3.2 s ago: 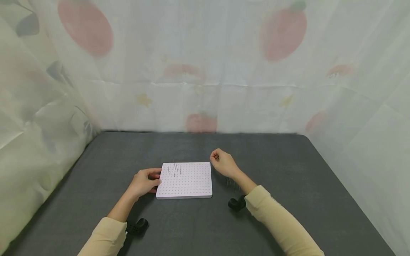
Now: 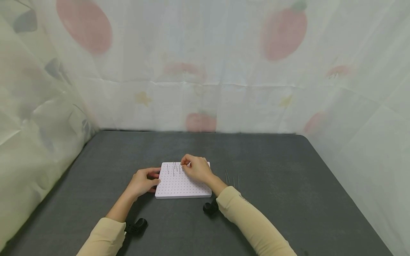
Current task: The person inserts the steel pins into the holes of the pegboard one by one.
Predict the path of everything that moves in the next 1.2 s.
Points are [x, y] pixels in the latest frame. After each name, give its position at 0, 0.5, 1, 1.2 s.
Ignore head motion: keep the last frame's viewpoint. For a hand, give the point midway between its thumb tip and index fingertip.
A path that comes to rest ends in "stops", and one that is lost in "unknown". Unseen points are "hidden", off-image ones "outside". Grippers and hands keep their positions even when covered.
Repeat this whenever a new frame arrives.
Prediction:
right hand: [178, 166] [177, 166] [184, 164] [187, 163]

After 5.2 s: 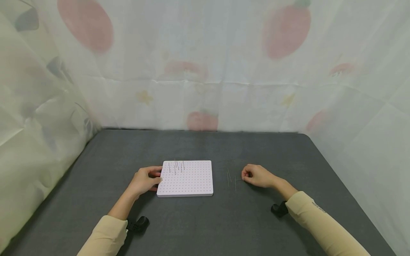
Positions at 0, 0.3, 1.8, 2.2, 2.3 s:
thin steel pin: [242, 178] [242, 178] [225, 172] [215, 170] [212, 170]
right hand: [239, 180] [239, 179] [220, 171] [210, 169] [206, 169]

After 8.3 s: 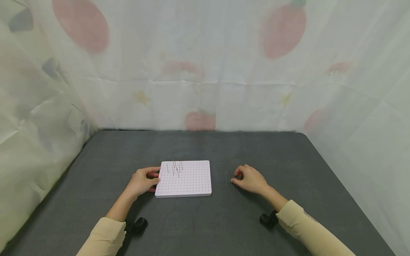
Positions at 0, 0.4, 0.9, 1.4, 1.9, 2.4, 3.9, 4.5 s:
thin steel pin: [234, 183] [234, 181] [234, 175] [234, 173] [234, 174] [236, 175] [225, 167] [211, 166]
right hand: [229, 181] [230, 181] [232, 177] [232, 175] [233, 176] [232, 176] [221, 167] [207, 165]

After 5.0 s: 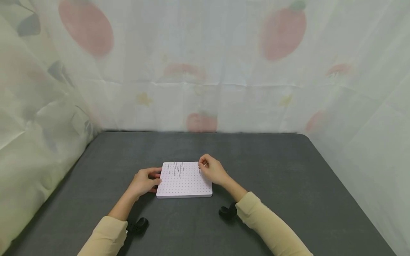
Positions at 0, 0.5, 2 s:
thin steel pin: [199, 169] [191, 170] [183, 171]
right hand: [195, 165] [187, 166] [180, 169]

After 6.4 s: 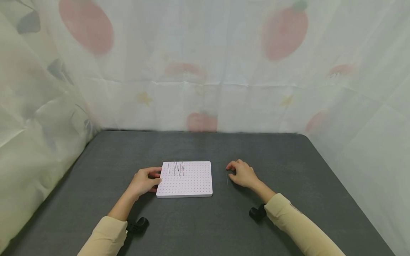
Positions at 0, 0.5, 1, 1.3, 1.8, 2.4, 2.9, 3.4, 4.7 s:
thin steel pin: [229, 175] [229, 174] [227, 171] [227, 169] [227, 169] [226, 167] [225, 168] [225, 167] [208, 161]
right hand: [224, 174] [224, 171] [223, 170] [223, 170] [223, 170] [224, 169] [224, 170] [223, 169] [205, 161]

